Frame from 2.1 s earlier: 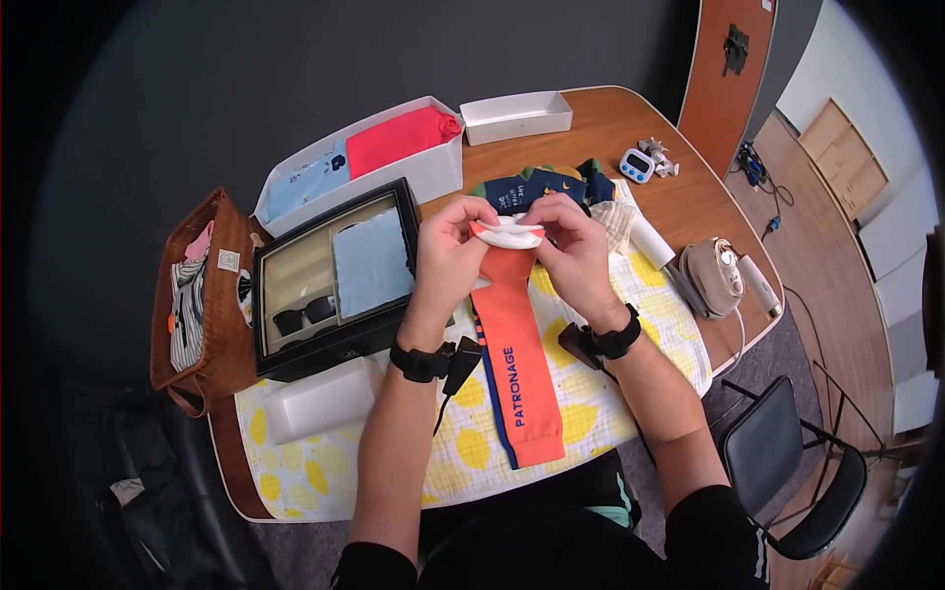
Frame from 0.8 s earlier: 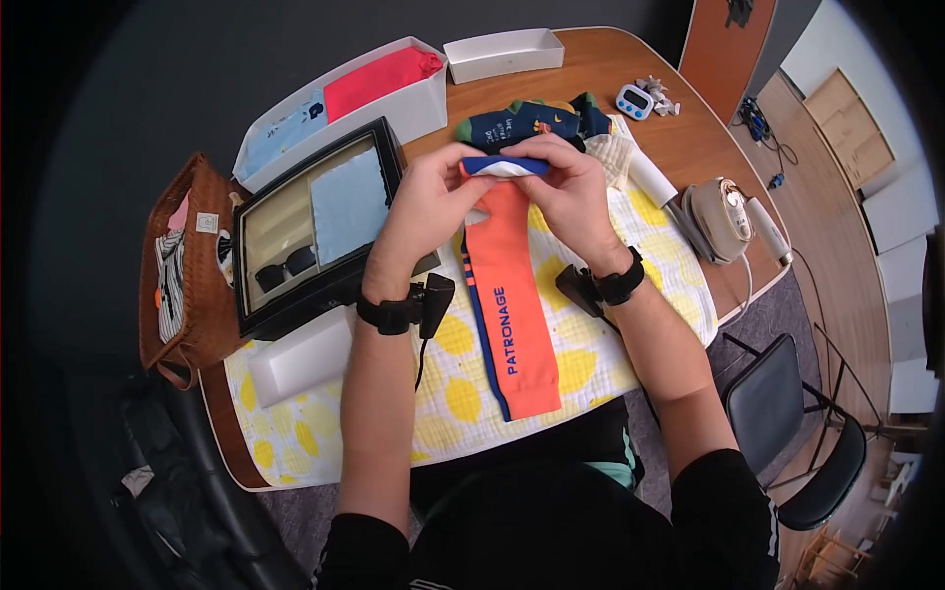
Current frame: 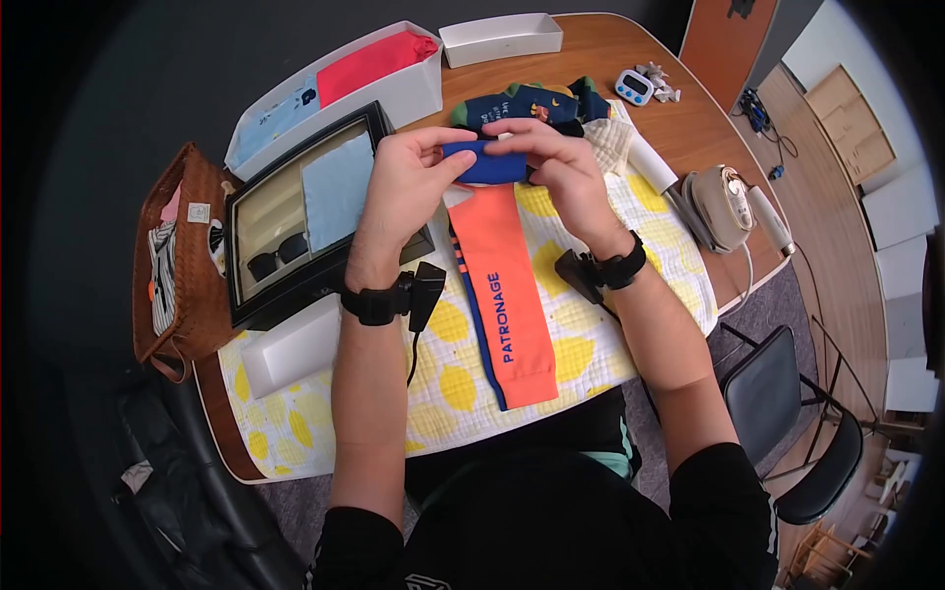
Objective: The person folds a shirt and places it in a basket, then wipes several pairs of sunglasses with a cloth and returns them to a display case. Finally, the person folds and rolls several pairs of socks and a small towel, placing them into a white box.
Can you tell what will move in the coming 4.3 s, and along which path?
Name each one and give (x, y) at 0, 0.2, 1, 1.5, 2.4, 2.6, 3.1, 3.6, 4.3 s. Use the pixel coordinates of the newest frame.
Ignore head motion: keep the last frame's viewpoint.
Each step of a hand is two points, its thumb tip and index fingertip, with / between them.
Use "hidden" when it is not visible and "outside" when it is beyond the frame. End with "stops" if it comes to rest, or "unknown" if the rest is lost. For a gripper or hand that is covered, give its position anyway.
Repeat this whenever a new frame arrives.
pair of orange and blue socks: (501, 265) (500, 267) (503, 263) (499, 262) (499, 241) (502, 239) (494, 241) stops
left hand: (473, 155)/(479, 139) (471, 155)/(475, 135) (465, 174)/(479, 157) (448, 161)/(473, 148) (476, 143)/(471, 124) (493, 156)/(484, 135) (484, 156)/(476, 138) (481, 164)/(482, 143) (472, 153)/(475, 138)
right hand: (535, 171)/(490, 154) (503, 165)/(486, 153) (510, 175)/(516, 163) (515, 180)/(503, 182) (505, 172)/(491, 166) (508, 167)/(495, 161) (525, 301)/(533, 280) (540, 351)/(542, 344) (534, 358)/(533, 347)

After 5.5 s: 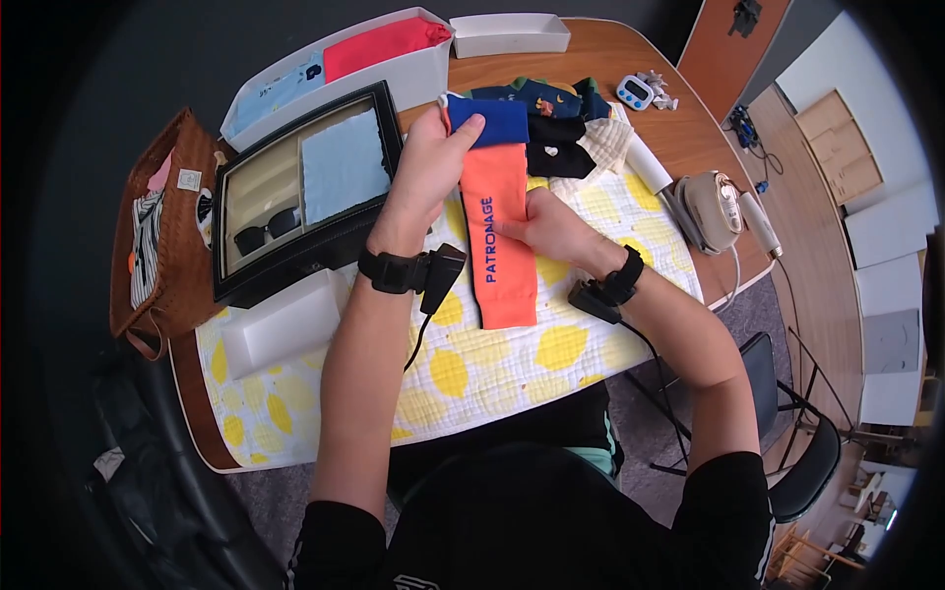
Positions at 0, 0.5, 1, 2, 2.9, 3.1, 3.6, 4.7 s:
pair of orange and blue socks: (496, 209) (498, 203) (504, 214) (518, 196) (520, 164) (520, 167) (518, 156) (517, 150)
left hand: (480, 116)/(487, 114) (493, 125)/(496, 118) (488, 147)/(504, 118) (514, 155)/(516, 144) (495, 128)/(515, 125) (496, 120)/(518, 126) (506, 134)/(511, 122) (515, 136)/(516, 125)
right hand: (493, 232)/(495, 226) (525, 134)/(523, 118) (519, 158)/(504, 129) (566, 129)/(533, 106) (536, 156)/(527, 132) (546, 157)/(520, 137) (535, 142)/(516, 133) (540, 140)/(536, 111)

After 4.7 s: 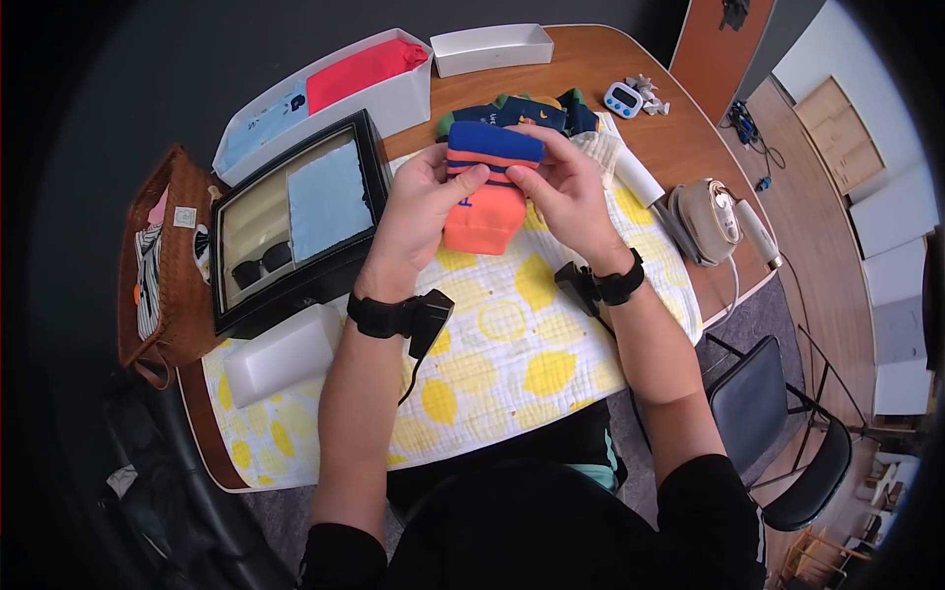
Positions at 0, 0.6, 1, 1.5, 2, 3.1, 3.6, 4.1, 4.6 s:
pair of orange and blue socks: (489, 180) (498, 168) (486, 170) (482, 159) (498, 176) (503, 180) (494, 169) (497, 167) (495, 180)
left hand: (486, 166)/(489, 153) (493, 183)/(507, 166) (476, 151)/(493, 144) (465, 144)/(482, 132) (501, 195)/(496, 150) (509, 204)/(510, 164) (502, 186)/(500, 150) (513, 188)/(506, 148) (512, 205)/(505, 157)
right hand: (512, 169)/(506, 137) (528, 164)/(524, 122) (536, 182)/(496, 171) (500, 183)/(501, 157) (525, 164)/(539, 140) (520, 160)/(513, 153) (519, 163)/(498, 156) (494, 191)/(494, 157) (493, 204)/(483, 163)

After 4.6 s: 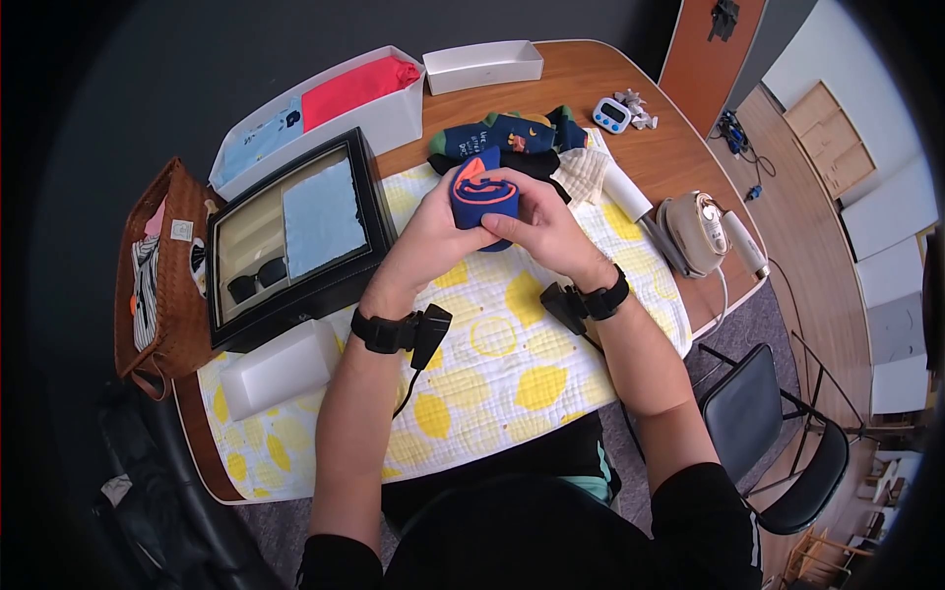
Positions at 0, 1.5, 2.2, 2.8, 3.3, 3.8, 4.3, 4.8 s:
pair of orange and blue socks: (484, 199) (488, 192) (468, 193) (472, 206) (475, 207) (466, 202) (477, 196) (498, 221)
left hand: (501, 224)/(494, 176) (494, 218)/(486, 191) (474, 204)/(463, 169) (482, 211)/(478, 174) (482, 212)/(480, 175) (471, 202)/(472, 171) (472, 183)/(479, 165) (466, 193)/(490, 182)
right hand: (483, 223)/(473, 182) (500, 185)/(498, 170) (488, 196)/(497, 169) (486, 204)/(480, 188) (501, 187)/(486, 183) (488, 209)/(473, 180) (489, 205)/(481, 167) (518, 221)/(482, 184)

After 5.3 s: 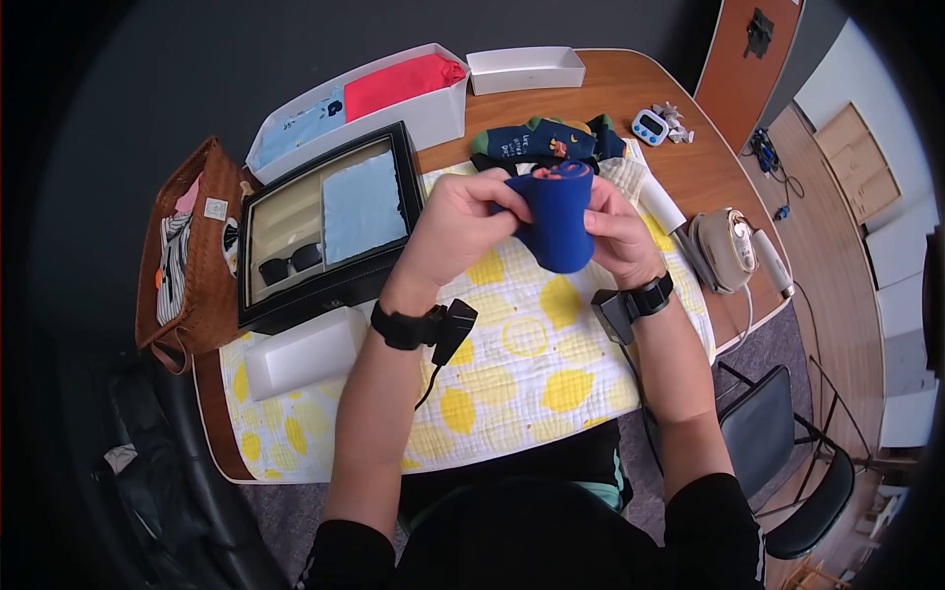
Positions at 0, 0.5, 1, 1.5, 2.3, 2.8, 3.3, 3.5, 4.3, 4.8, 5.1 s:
pair of orange and blue socks: (557, 217) (537, 182) (557, 184) (550, 191) (520, 209) (518, 230) (502, 213) (515, 219) (489, 202) (474, 210) (480, 211)
left hand: (519, 218)/(526, 223) (495, 178)/(502, 166) (552, 210)/(567, 191) (521, 176)/(513, 168) (496, 175)/(508, 195) (515, 196)/(523, 210) (486, 176)/(495, 184) (507, 179)/(511, 181) (464, 170)/(475, 180) (455, 157)/(465, 178) (466, 166)/(469, 178)
right hand: (584, 215)/(543, 176) (545, 204)/(558, 173) (546, 200)/(571, 190) (549, 201)/(567, 193) (553, 201)/(550, 189) (559, 195)/(549, 184) (550, 190)/(522, 194) (510, 230)/(508, 189) (503, 250)/(512, 214) (514, 256)/(521, 243) (520, 235)/(527, 228)

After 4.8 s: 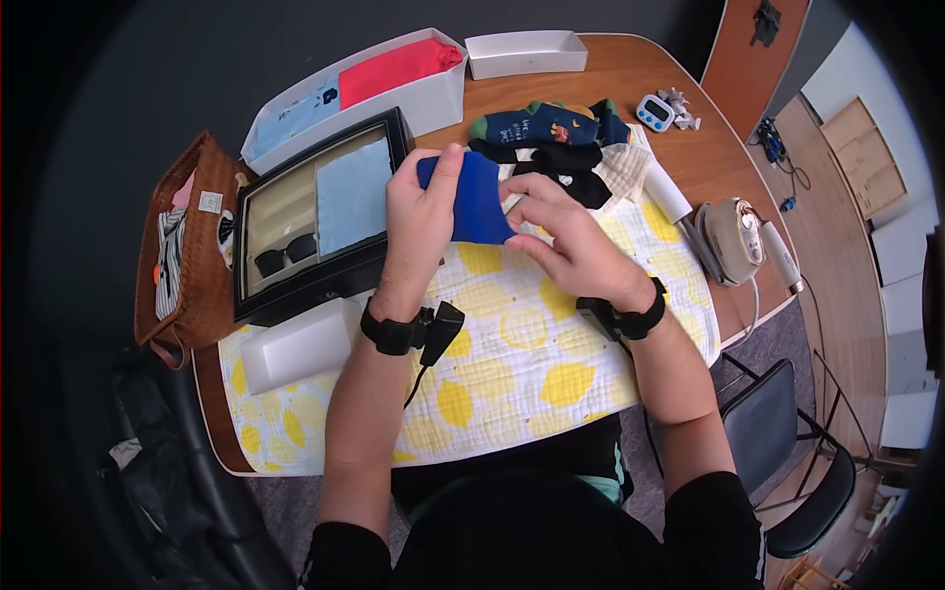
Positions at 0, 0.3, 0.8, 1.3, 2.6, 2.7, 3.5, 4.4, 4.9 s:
pair of orange and blue socks: (468, 198) (475, 199) (469, 184) (500, 190) (503, 233) (503, 233) (522, 199) (251, 363) (271, 363)
left hand: (447, 143)/(459, 165) (460, 152)/(464, 165) (442, 153)/(469, 142) (518, 178)/(517, 165) (496, 165)/(490, 198) (499, 167)/(485, 200) (533, 228)/(524, 155) (250, 369)/(234, 336) (256, 364)/(246, 343)
right hand: (511, 246)/(518, 232) (517, 224)/(524, 217) (524, 207)/(518, 160) (517, 200)/(516, 182) (491, 246)/(501, 193) (492, 242)/(502, 197) (542, 183)/(532, 163) (563, 167)/(538, 168) (559, 168)/(539, 169)

